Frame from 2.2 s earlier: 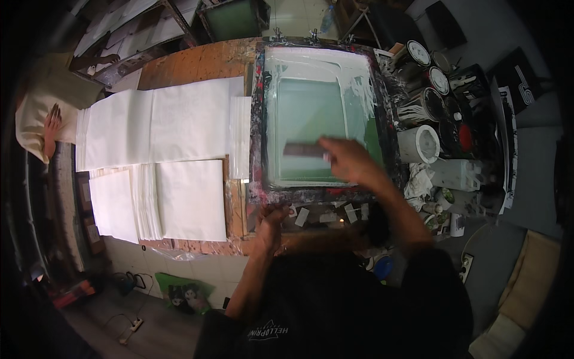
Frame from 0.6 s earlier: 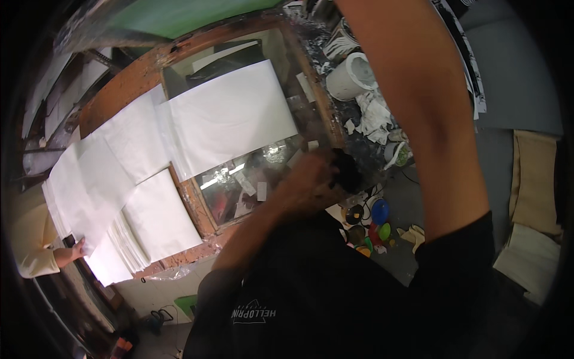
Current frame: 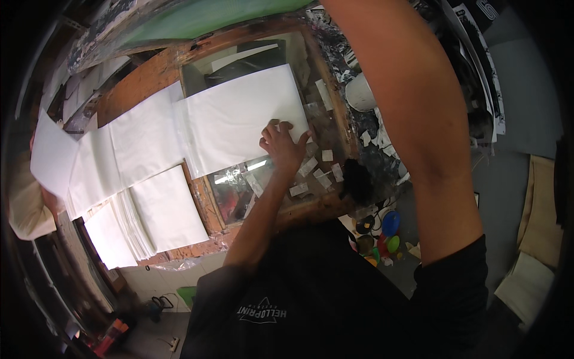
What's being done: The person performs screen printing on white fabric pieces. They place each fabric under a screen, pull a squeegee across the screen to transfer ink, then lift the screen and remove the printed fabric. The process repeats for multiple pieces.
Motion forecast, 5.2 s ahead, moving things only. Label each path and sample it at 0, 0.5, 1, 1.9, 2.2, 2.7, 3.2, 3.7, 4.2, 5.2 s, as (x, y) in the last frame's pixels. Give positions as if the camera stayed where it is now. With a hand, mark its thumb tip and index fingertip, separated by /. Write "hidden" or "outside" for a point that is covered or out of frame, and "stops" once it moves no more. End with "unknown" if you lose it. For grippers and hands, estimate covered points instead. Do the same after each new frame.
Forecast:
screen printing frame with green mesh: (202, 20) hidden hidden (261, 98) (262, 97) (261, 96) (263, 98) (252, 95) (152, 55) (194, 19)
wooden squeegee: hidden hidden hidden (268, 151) (269, 151) (244, 60) (246, 53) (259, 147) (166, 18) hidden
white fabric piece: (240, 119) (245, 117) (245, 120) (193, 137) (193, 137) (193, 137) (193, 137) (208, 130) (230, 121) (95, 204)
left hand: (304, 133)/(298, 130) (299, 132)/(288, 118) (291, 146)/(274, 126) (242, 187)/(250, 180) (243, 188)/(249, 184) (249, 195)/(249, 190) (250, 197)/(248, 191) (229, 193)/(228, 182) (206, 140)/(204, 138) (299, 130)/(290, 129)

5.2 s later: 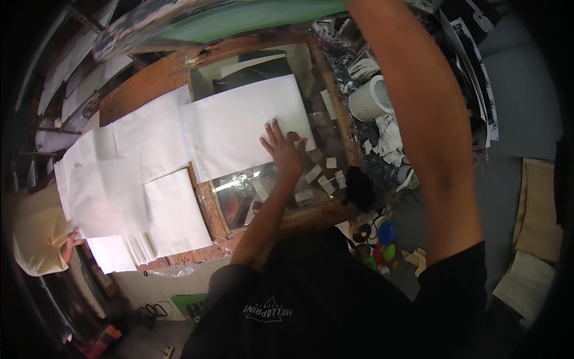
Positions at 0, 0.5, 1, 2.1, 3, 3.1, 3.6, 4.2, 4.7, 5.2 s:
screen printing frame with green mesh: (229, 20) (238, 6) hidden (255, 31) (268, 105) (268, 105) (267, 102) (272, 101) (266, 94) (180, 32)
wooden squeegee: hidden hidden hidden hidden (279, 168) (277, 163) (253, 77) (258, 71) (272, 141) hidden
white fabric piece: (248, 127) (253, 124) (254, 125) (251, 126) (200, 141) (200, 141) (200, 141) (200, 141) (225, 133) (251, 127)
left hand: (304, 138)/(295, 137) (308, 139)/(299, 130) (297, 152)/(287, 133) (299, 153)/(292, 131) (252, 192)/(257, 186) (251, 192)/(256, 186) (252, 196)/(256, 195) (257, 200)/(255, 196) (233, 187)/(231, 177) (215, 145)/(213, 142)

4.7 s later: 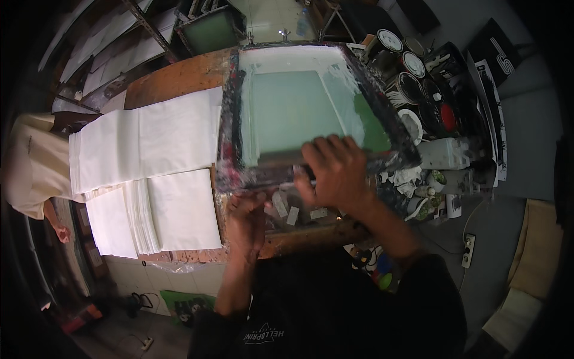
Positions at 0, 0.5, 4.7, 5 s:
screen printing frame with green mesh: (305, 112) (244, 36) hidden (312, 97)
wooden squeegee: (305, 158) hidden hidden (299, 112)
white fabric piece: (251, 142) (276, 140) hidden hidden
white fabric piece: hidden hidden (273, 140) (224, 146)
left hand: (258, 196)/(257, 185) (238, 151)/(237, 148) (319, 171)/(296, 139) (285, 181)/(256, 156)
right hand: (304, 168)/(312, 156) (289, 2)/(319, 27) unknown

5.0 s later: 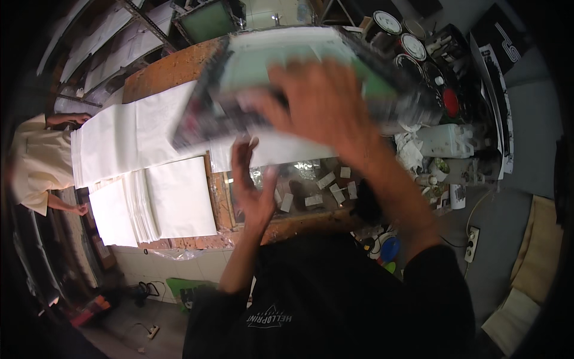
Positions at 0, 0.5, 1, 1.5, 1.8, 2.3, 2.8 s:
screen printing frame with green mesh: (296, 79) (292, 106) (295, 104) (293, 104) (292, 105) (282, 91) (223, 15)
wooden squeegee: (283, 95) (292, 169) (285, 106) (285, 53) (284, 103) (290, 129) hidden
white fabric piece: (274, 151) (274, 151) (274, 151) (274, 151) (274, 151) (272, 136) (271, 125)
left hand: (276, 167)/(246, 141) (261, 189)/(268, 185) (263, 191)/(268, 188) (267, 194)/(267, 193) (268, 197)/(267, 192) (242, 169)/(247, 166) (233, 132)/(231, 131)
right hand: (250, 99)/(277, 79) (299, 178)/(289, 165) (285, 115)/(278, 106) (289, 58)/(278, 49) (300, 107)/(291, 97) (290, 135)/(299, 121) outside

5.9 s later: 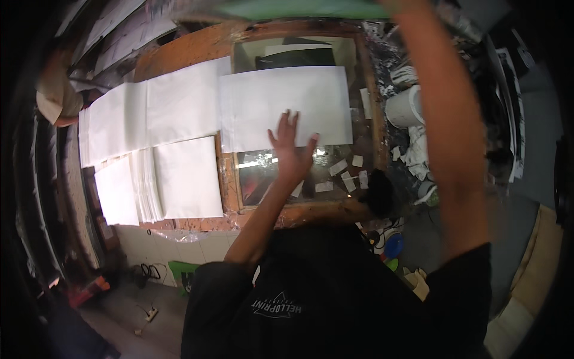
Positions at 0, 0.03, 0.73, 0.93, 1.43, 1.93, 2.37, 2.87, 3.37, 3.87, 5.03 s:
screen printing frame with green mesh: (300, 8) (309, 10) (302, 91) (302, 90) (302, 88) (305, 88) (304, 85) (224, 32) outside outside outside
wooden squeegee: hidden hidden (299, 155) (299, 142) (290, 56) (292, 49) (301, 140) outside hidden hidden hidden
white fabric piece: (285, 108) (285, 108) (285, 108) (285, 108) (285, 108) (285, 108) (285, 108) (272, 109) (186, 105) (128, 123) (128, 123)
white fabric piece: hidden hidden hidden hidden hidden hidden hidden hidden (284, 83) (279, 106) (287, 105)
left hand: (315, 140)/(294, 116) (303, 141)/(279, 117) (267, 174)/(271, 170) (264, 173)/(271, 169) (268, 178)/(270, 176) (270, 180)/(267, 178) (257, 174)/(253, 171) (235, 123)/(234, 120) (134, 129)/(128, 127) (333, 130)/(323, 127) (326, 139)/(325, 115)
right hand: outside outside (308, 166)/(297, 151) (302, 152)/(294, 140) (295, 62)/(283, 54) (303, 58)/(295, 49) (303, 150)/(304, 138) outside outside outside outside

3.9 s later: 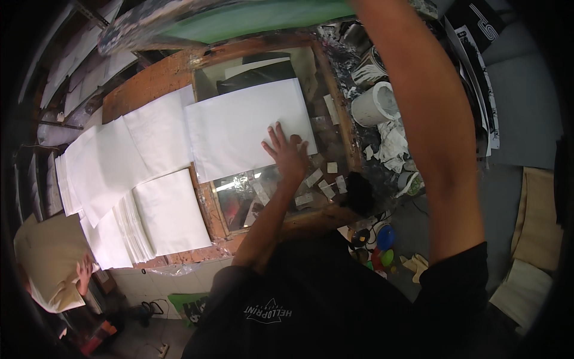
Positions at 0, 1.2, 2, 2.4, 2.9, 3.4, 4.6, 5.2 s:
screen printing frame with green mesh: (238, 18) (255, 4) (246, 20) (266, 78) (273, 109) (272, 107) (264, 99) (192, 27)
wooden squeegee: hidden hidden hidden (250, 96) (278, 170) (264, 112) (274, 152) hidden
white fabric piece: (251, 128) (259, 125) (255, 129) (203, 140) (203, 140) (203, 140) (203, 140) (257, 128)
left hand: (307, 143)/(296, 142) (302, 153)/(298, 130) (302, 155)/(299, 132) (265, 169)/(242, 146) (252, 194)/(256, 188) (252, 197)/(256, 194) (243, 191)/(241, 188) (217, 140)/(217, 138)
right hand: outside outside outside (225, 105)/(255, 80) (288, 182)/(273, 168) (269, 119)/(257, 111) (272, 162)/(280, 148) outside

